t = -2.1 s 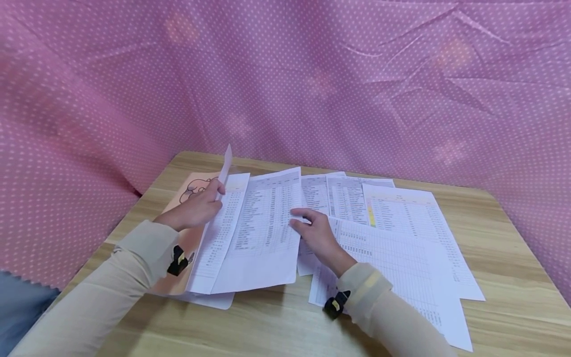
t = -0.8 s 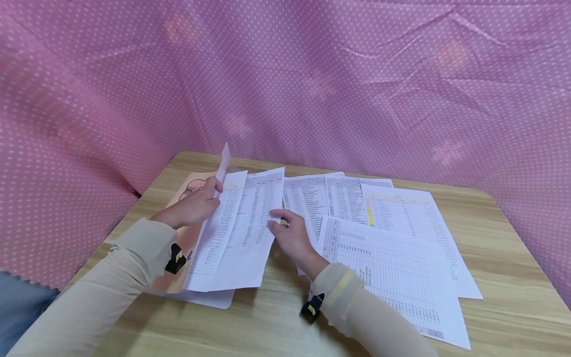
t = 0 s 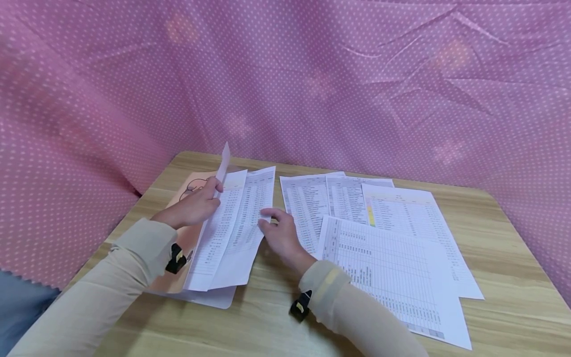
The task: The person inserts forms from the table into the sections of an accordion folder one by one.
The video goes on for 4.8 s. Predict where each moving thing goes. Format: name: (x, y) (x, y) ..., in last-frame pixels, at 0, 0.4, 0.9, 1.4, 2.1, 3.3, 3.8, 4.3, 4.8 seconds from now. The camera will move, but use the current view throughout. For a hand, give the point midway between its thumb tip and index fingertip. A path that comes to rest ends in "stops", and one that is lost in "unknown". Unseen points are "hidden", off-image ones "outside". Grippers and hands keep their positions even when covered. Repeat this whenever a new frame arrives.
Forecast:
densely printed form with gray header: (244, 227) (242, 227) (240, 227) (235, 225) (233, 226) (225, 228) (231, 236) stops
right hand: (255, 215) (251, 214) (246, 213) (239, 212) (233, 212) (223, 215) (247, 225) (312, 225) (364, 225)

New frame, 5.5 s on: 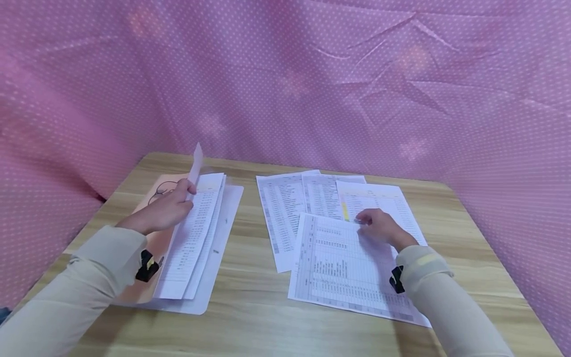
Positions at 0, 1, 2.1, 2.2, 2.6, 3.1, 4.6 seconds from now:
sparsely filled table form: (354, 265) (352, 265) (345, 258) (344, 257) (336, 255) (326, 249) (305, 217)
right hand: (353, 224) (353, 226) (355, 220) (356, 220) (354, 219) (350, 219) (339, 211)

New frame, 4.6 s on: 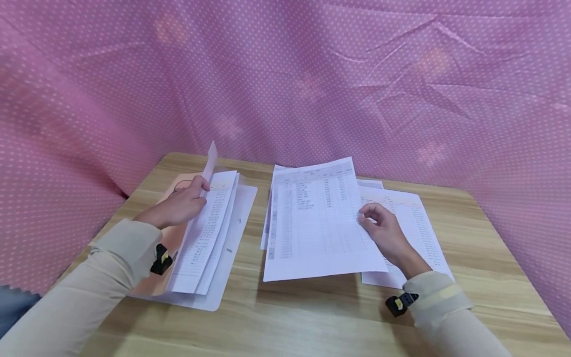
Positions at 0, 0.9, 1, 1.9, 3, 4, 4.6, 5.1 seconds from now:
sparsely filled table form: (319, 219) (296, 228) (293, 228) (275, 231) (260, 231) (248, 227) (242, 232) (238, 234)
right hand: (353, 215) (327, 218) (324, 218) (305, 216) (288, 214) (277, 215) (267, 225) (261, 229)

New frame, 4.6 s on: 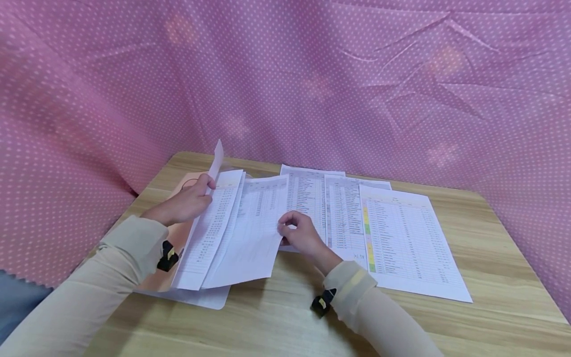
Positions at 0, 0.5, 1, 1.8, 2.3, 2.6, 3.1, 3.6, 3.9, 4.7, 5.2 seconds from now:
sparsely filled table form: (249, 231) (245, 234) (241, 234) (236, 234) (233, 234) (231, 234) (230, 232) (229, 232) (227, 233) (221, 237) (218, 237)
right hand: (274, 225) (267, 229) (260, 228) (249, 226) (240, 225) (239, 224) (238, 222) (234, 224) (232, 224) (223, 224) (219, 223)

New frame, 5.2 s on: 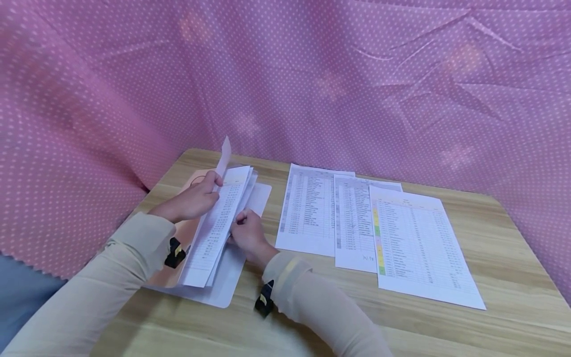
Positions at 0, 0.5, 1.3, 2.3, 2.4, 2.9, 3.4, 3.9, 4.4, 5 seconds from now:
right hand: (228, 222) (244, 220) (300, 211) (414, 227) (426, 232) (449, 247) (450, 249) (454, 247) (449, 248) (449, 240)

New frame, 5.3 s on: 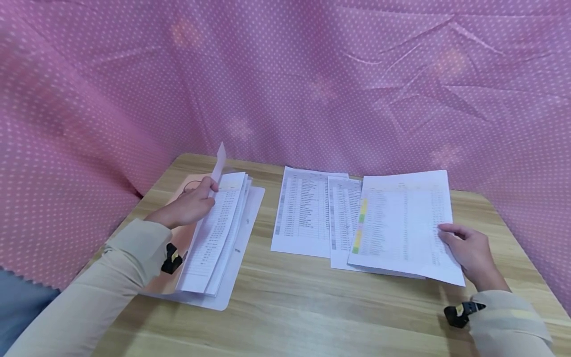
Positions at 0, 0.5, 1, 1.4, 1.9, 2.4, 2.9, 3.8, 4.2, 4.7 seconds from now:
form with yellow and green stripe: (404, 224) (384, 218) (354, 217) (337, 215) (316, 218) (305, 220) (299, 225) (292, 233) stops
right hand: (433, 229) (413, 219) (382, 212) (364, 210) (343, 211) (331, 211) (326, 213) (317, 217) (318, 215) (319, 211)

